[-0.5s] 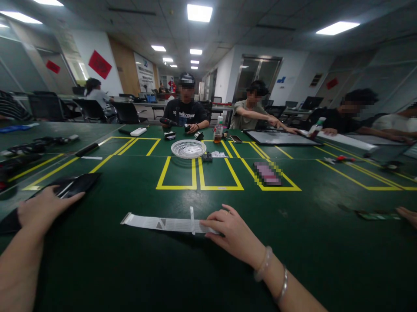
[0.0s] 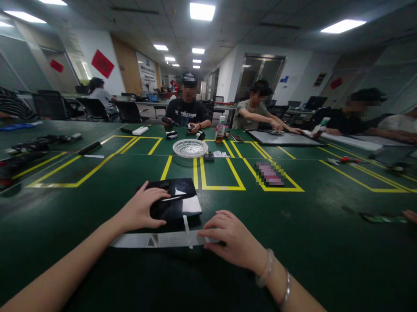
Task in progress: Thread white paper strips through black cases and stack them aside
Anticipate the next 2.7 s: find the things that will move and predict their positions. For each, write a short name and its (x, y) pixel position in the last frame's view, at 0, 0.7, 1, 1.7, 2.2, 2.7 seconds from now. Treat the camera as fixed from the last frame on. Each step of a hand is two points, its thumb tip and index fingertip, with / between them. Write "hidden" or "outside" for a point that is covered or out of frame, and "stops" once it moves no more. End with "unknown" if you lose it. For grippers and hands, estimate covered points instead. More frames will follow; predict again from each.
black glossy case: (171, 200) (182, 211) (182, 216) stops
white flat strip: (164, 239) (163, 246) (172, 228) (171, 227) (168, 227) (168, 227)
left hand: (163, 221)/(169, 197) (174, 225)/(181, 223) (167, 236)/(173, 224) (167, 229)/(178, 225) (174, 234)/(184, 228) (179, 253)/(188, 216)
right hand: (207, 246)/(197, 235) (208, 238)/(198, 232) (210, 231)/(200, 226) (209, 234)/(198, 228) (206, 240)/(196, 229) (205, 239)/(196, 226)

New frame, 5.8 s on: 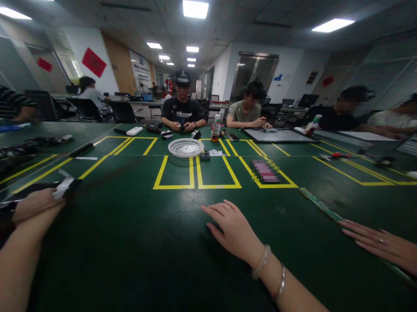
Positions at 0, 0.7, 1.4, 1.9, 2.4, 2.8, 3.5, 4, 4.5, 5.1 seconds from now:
black glossy case: (29, 204) (29, 204) (29, 204) (35, 200) (39, 198) (142, 185) (176, 213) stops
white flat strip: hidden (183, 212) (167, 230) (165, 230) (164, 230) (159, 236) (165, 237) (169, 222) stops
right hand: (212, 224)/(201, 207) (208, 230)/(202, 203) (208, 234)/(200, 222) (208, 235)/(199, 222) (208, 236)/(197, 223) (205, 243)/(195, 232) (205, 237)/(196, 231) (210, 227)/(196, 223) (203, 235)/(195, 225) (206, 227)/(198, 208)

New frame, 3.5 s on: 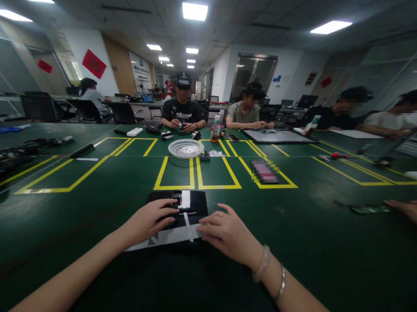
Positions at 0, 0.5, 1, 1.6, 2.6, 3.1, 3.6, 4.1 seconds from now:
black glossy case: (177, 213) (176, 214) (176, 214) (177, 214) (92, 184) (69, 191) (39, 202) (39, 202)
white flat strip: (166, 237) (170, 223) (170, 222) (170, 222) (93, 191) (84, 193) (75, 194) (66, 195)
left hand: (171, 221)/(180, 212) (170, 225)/(180, 221) (171, 228)/(183, 226) (174, 244)/(181, 207) (113, 191)/(101, 186) unknown
right hand: (205, 237)/(197, 231) (210, 227)/(196, 223) (203, 235)/(196, 225) (206, 227)/(198, 208) (210, 227)/(202, 218) (210, 228)/(203, 222) stops

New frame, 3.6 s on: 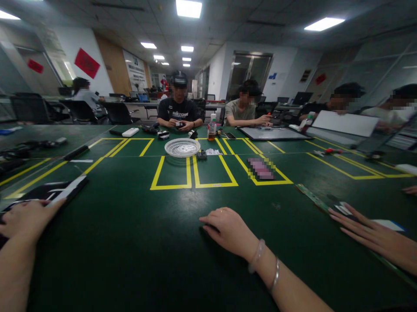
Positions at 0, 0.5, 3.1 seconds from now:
white flat strip: (69, 196) (60, 198) (156, 233)
right hand: (207, 227)/(199, 222) (207, 227)/(199, 222) (203, 238)/(193, 227)

